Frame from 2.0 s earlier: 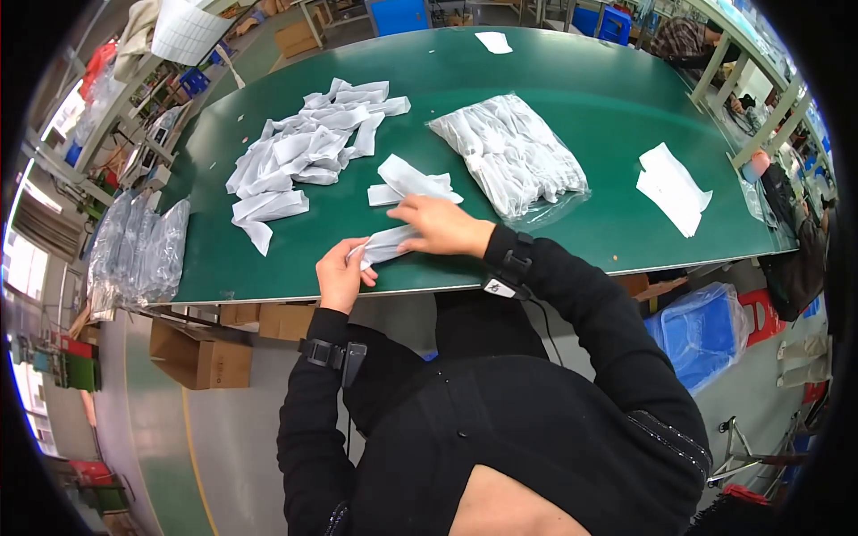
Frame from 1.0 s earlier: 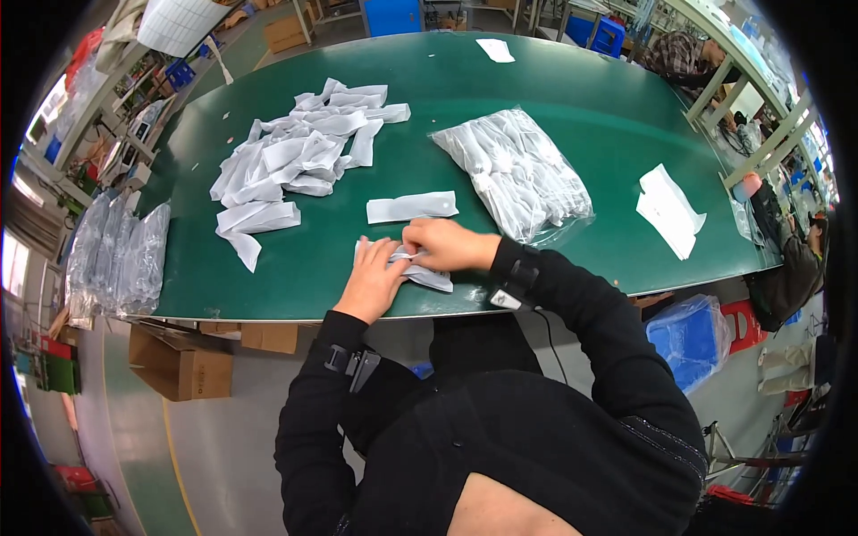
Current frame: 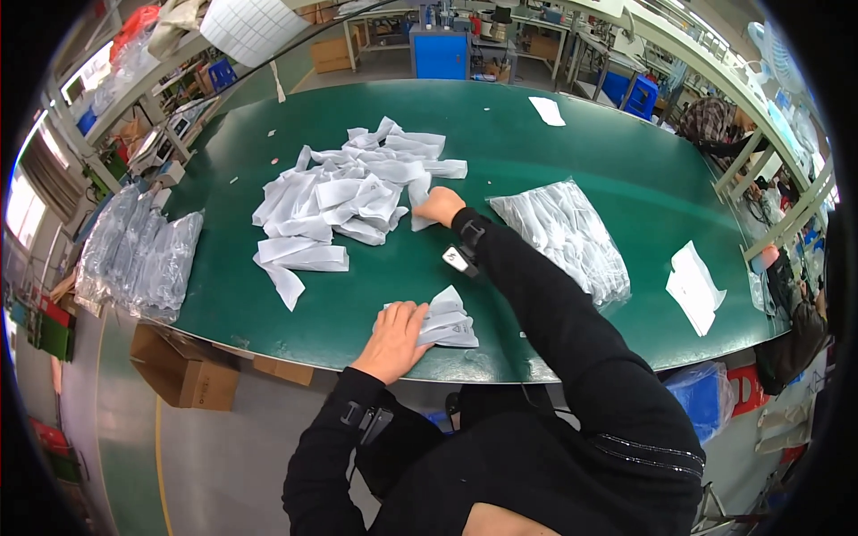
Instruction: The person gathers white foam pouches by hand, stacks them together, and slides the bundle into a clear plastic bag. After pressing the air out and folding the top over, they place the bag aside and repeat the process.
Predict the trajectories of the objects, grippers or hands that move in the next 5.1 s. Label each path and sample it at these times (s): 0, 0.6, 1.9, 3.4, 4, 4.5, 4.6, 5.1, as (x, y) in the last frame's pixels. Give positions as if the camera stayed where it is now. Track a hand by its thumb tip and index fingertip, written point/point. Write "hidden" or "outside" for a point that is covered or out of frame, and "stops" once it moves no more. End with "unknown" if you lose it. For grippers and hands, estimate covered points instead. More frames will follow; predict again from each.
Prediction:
white foam pouch: (442, 330) (442, 335) (462, 332) (584, 285) hidden hidden hidden hidden
white foam pouch: (421, 201) (439, 307) hidden hidden hidden hidden hidden hidden
white foam pouch: (283, 283) (283, 283) (283, 283) (283, 283) (283, 283) (293, 279) (311, 285) (349, 303)
white foam pouch: (315, 259) (315, 259) (315, 259) (315, 259) (322, 254) (405, 242) (445, 229) (414, 276)
left hand: (427, 346)/(427, 314) (431, 353)/(431, 315) (462, 337)/(458, 304) (561, 313)/(566, 300) (326, 300)/(315, 287) (321, 294)/(316, 288) (340, 307)/(336, 299) (323, 283)/(314, 274)
right hand: (414, 212)/(431, 210) (368, 242)/(374, 228) (459, 366)/(450, 315) (591, 290)/(592, 263) (347, 259)/(353, 247) (408, 214)/(412, 219) (428, 204)/(435, 211) (395, 258)/(403, 255)

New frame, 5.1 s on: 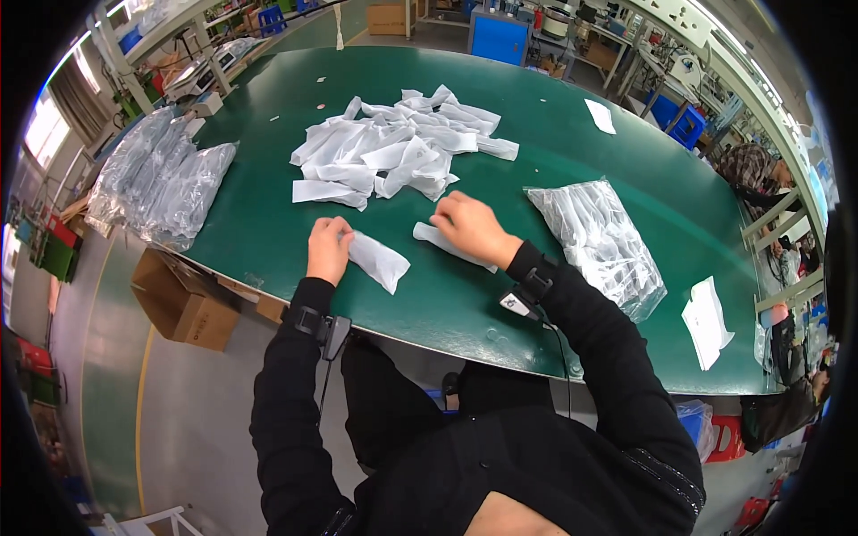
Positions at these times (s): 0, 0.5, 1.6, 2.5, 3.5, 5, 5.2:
white foam pouch: (375, 260) (409, 265) (456, 286) (492, 322) (483, 319) (487, 311) (617, 315)
white foam pouch: (449, 244) (449, 235) (456, 277) hidden hidden hidden hidden
white foam pouch: hidden hidden (429, 179) (477, 287) (480, 294) hidden hidden
left hand: (350, 235)/(343, 225) (370, 225)/(363, 226) (432, 304)/(441, 283) (464, 327)/(481, 300) (461, 339)/(470, 296) (461, 319)/(466, 263) (555, 329)/(545, 266)
right hand: (432, 223)/(440, 222) (407, 285)/(411, 265) (422, 190)/(419, 176) (493, 293)/(494, 272) (431, 218)/(444, 213) (474, 328)/(469, 285) (597, 350)/(618, 302)

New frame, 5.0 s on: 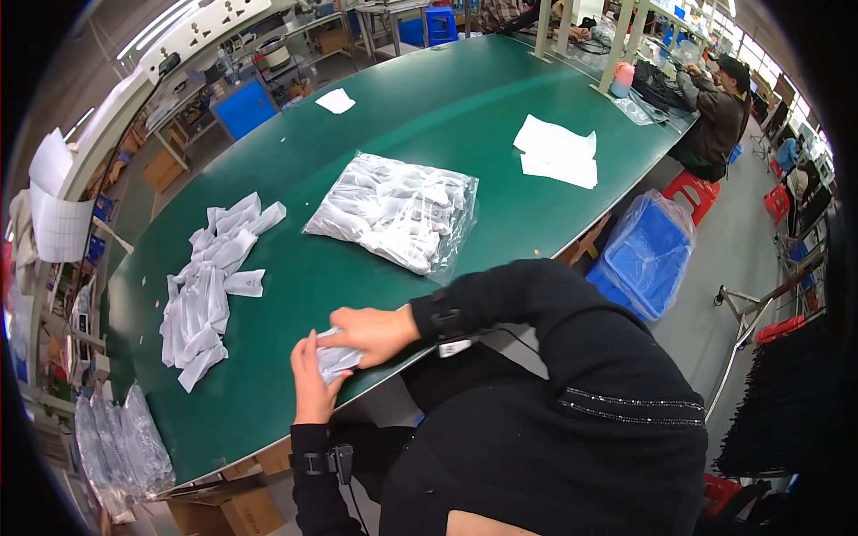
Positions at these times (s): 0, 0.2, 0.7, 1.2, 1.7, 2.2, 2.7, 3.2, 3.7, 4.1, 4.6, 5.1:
clear plastic bag filled with white pouches: (395, 210) (395, 210) (390, 204) (385, 210) (380, 213) (373, 209) (372, 211) (365, 226) (360, 225) (365, 216) stops
white foam pouch: (335, 355) (406, 267) (451, 245) hidden hidden hidden hidden hidden hidden hidden hidden hidden
left hand: (343, 368)/(302, 332) (384, 321)/(335, 286) (419, 247)/(412, 250) (411, 260)/(406, 264) (415, 264)/(407, 244) (406, 257)/(412, 231) (382, 268)/(389, 241) (385, 282)/(389, 251) (365, 289)/(356, 275) (359, 294)/(355, 292) (369, 298)/(362, 305) (372, 285)/(361, 302)
right hand: (358, 365)/(321, 342) (446, 293)/(423, 243) (474, 266)/(454, 230) (387, 260)/(390, 231) (428, 238)/(425, 219) (418, 221)/(427, 213) (394, 280)/(398, 270) (344, 225)/(323, 199) (377, 232)/(388, 227) (390, 274)/(395, 274) (431, 227)/(447, 217) (398, 275)/(407, 264)

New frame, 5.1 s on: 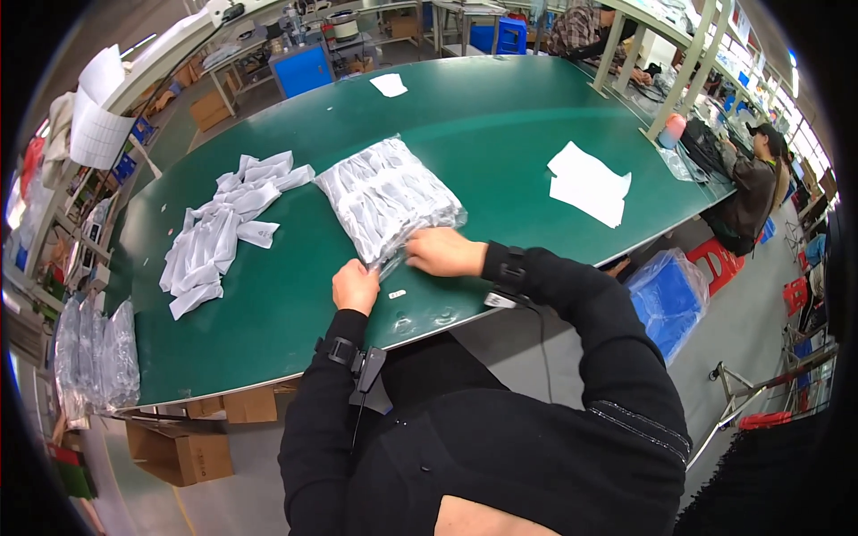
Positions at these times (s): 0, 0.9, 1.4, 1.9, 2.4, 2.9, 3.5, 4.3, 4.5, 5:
clear plastic bag filled with white pouches: (389, 200) (346, 199) (75, 319) (118, 356) (111, 346) stops
empty clear plastic bag: hidden hidden hidden hidden hidden (128, 54) (129, 43) (72, 294) (211, 309) (367, 348)
left hand: (379, 266)/(365, 279) (241, 228)/(224, 246) (46, 352)/(47, 367) (118, 419)/(119, 415) (154, 420)/(161, 419) (229, 315)/(233, 311) (244, 333)/(247, 330) (168, 283)/(218, 218) (222, 277)/(259, 231) (314, 306)/(308, 261)
right hand: (406, 262)/(417, 255) (412, 143)/(389, 139) (80, 283)/(68, 296) (130, 404)/(132, 404) (95, 74)/(111, 75) (191, 41)/(209, 31) outside (248, 257)/(236, 260) (348, 348)/(336, 343) (336, 219)/(336, 219)

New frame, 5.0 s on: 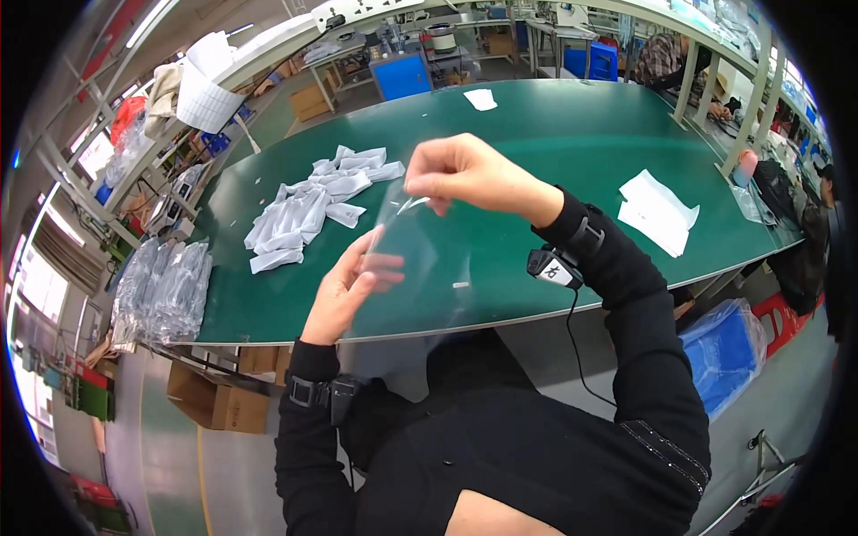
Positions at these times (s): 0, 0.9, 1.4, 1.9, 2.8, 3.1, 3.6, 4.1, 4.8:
empty clear plastic bag: (409, 275) (386, 218) (370, 245) (394, 243) (503, 209) (459, 199) stops
white foam pouch: (276, 260) (276, 260) (276, 260) (276, 260) (281, 258) (289, 271) (312, 291) (376, 278) (372, 281)
white foam pouch: hidden hidden hidden hidden hidden hidden (273, 262) (316, 256) (316, 256)
left hand: (382, 270)/(384, 237) (344, 254)/(343, 205) (407, 230)/(402, 234) (361, 245)/(360, 249) (292, 264)/(279, 250) (277, 285)/(269, 271) (323, 321)/(314, 294) (401, 306)/(394, 280) (371, 288)/(366, 258)
right hand: (411, 199)/(412, 201) (419, 209)/(440, 213) (398, 222)/(413, 235) (460, 232)/(469, 225) (569, 197)/(566, 176) (393, 209)/(380, 190) (289, 271)/(273, 257) (371, 244)/(355, 238) (394, 273)/(389, 283)

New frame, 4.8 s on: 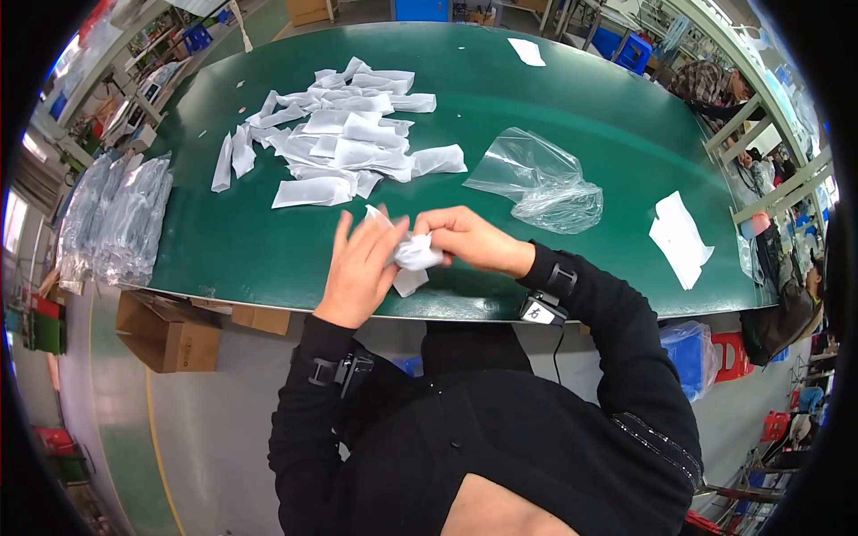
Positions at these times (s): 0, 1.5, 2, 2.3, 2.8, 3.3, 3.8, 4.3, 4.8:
white foam pouch: (409, 255) (387, 280) (371, 281) (350, 263) (375, 273) (376, 280) (404, 285) stops
white foam pouch: (312, 193) (312, 193) (309, 202) (337, 243) (376, 237) (378, 249) hidden hidden hidden
white foam pouch: hidden hidden (362, 154) (362, 154) (361, 154) (359, 237) (404, 237) stops
white foam pouch: hidden hidden hidden hidden (330, 136) (330, 136) (366, 157) (364, 185) (386, 197)
left hand: (393, 254)/(400, 218) (371, 296)/(379, 273) (350, 297)/(352, 268) (339, 277)/(334, 252) (360, 290)/(347, 249) (357, 282)/(348, 244) (387, 296)/(381, 245) stops
right hand: (430, 242)/(422, 254) (414, 273)/(409, 264) (331, 212)/(326, 194) (370, 247)/(356, 231) (356, 183)/(349, 172) (395, 233)/(393, 230) (402, 187)/(402, 166) (414, 208)/(412, 195) (434, 216)/(439, 203)

